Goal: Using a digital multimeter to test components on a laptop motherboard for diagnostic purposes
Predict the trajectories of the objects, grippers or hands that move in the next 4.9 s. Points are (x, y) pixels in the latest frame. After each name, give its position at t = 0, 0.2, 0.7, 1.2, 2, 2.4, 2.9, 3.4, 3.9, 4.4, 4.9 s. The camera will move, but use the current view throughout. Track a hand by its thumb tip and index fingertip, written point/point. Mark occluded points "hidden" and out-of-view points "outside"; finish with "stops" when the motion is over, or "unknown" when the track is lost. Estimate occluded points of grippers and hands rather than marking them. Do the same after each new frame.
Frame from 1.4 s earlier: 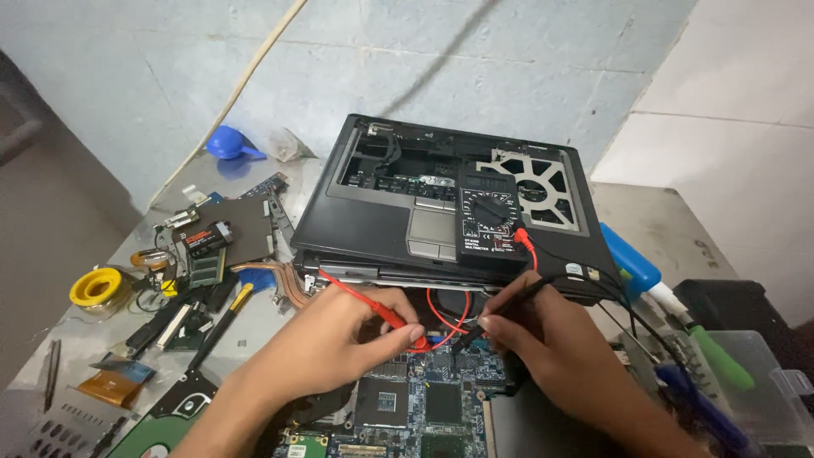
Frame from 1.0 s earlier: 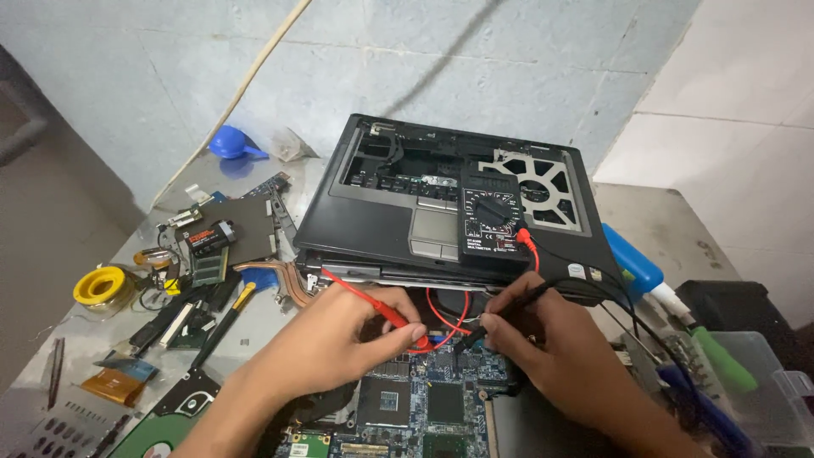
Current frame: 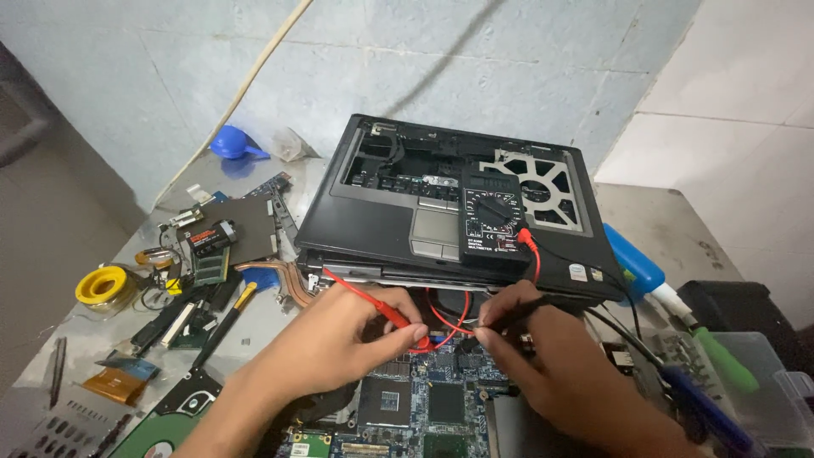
black multimeter probe: (499, 326) (499, 328) (499, 329) (495, 337) (481, 323) (479, 326) (490, 315) stops
right hand: (484, 336)/(483, 328) (485, 340)/(481, 329) (485, 339)/(482, 334) (482, 346)/(483, 338) (466, 327)/(468, 333) (463, 333)/(462, 331) (478, 324)/(484, 312) (472, 328)/(485, 320) stops

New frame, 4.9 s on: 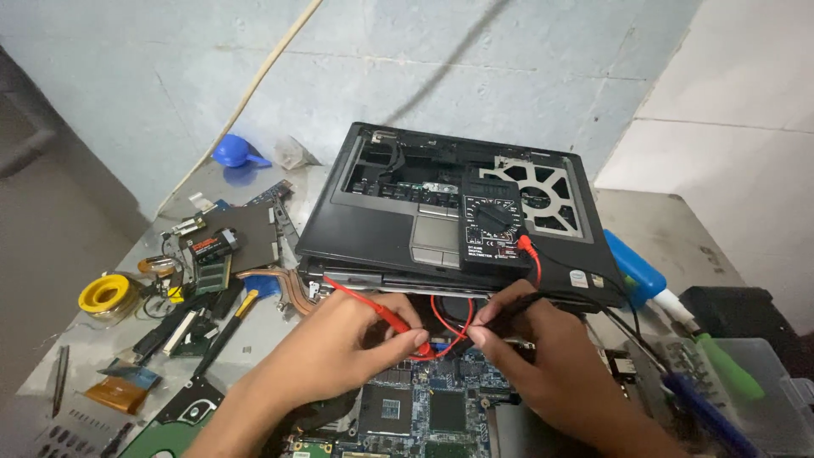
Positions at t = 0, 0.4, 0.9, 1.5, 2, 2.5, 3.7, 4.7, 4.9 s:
left hand: (424, 337)/(416, 346) (423, 338)/(416, 344) (424, 337)/(417, 345) (424, 336)/(417, 342) (421, 334)/(411, 347) (416, 340)/(402, 358) stops

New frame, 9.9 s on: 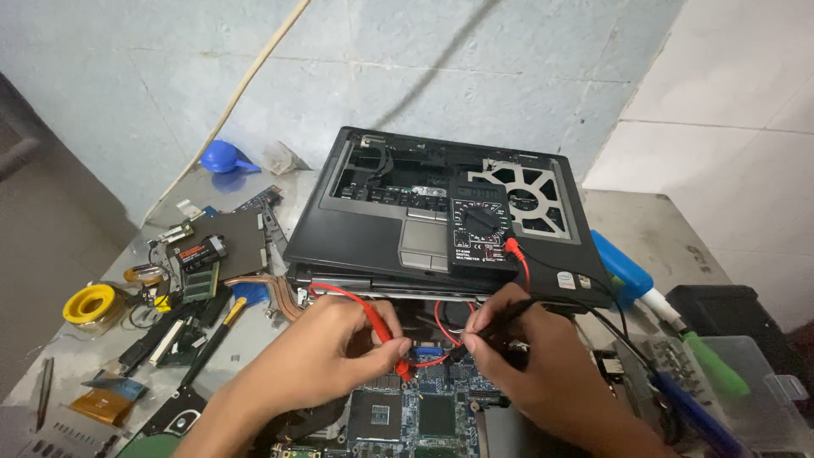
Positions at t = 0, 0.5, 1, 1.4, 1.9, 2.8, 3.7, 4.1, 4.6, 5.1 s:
left hand: (407, 346)/(393, 360) (408, 345)/(391, 360) (407, 345)/(391, 362) (408, 346)/(392, 363) (409, 347)/(388, 364) (410, 346)/(392, 363) (407, 348)/(375, 360) (407, 348)/(379, 360) (407, 347)/(394, 358) (407, 348)/(391, 363)

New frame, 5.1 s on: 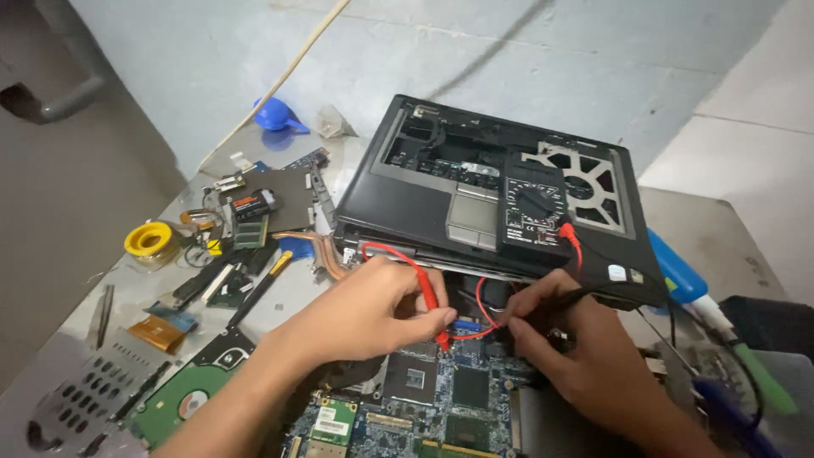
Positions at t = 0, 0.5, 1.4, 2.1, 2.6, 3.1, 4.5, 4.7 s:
black multimeter probe: (535, 316) (533, 316) (532, 318) (532, 321) (532, 321) (529, 322) (515, 335) (514, 336)
right hand: (514, 322)/(520, 319) (509, 323)/(517, 318) (509, 326)/(516, 321) (508, 329)/(515, 323) (508, 330)/(515, 324) (508, 330)/(512, 325) (496, 348)/(513, 338) (495, 348)/(512, 340)

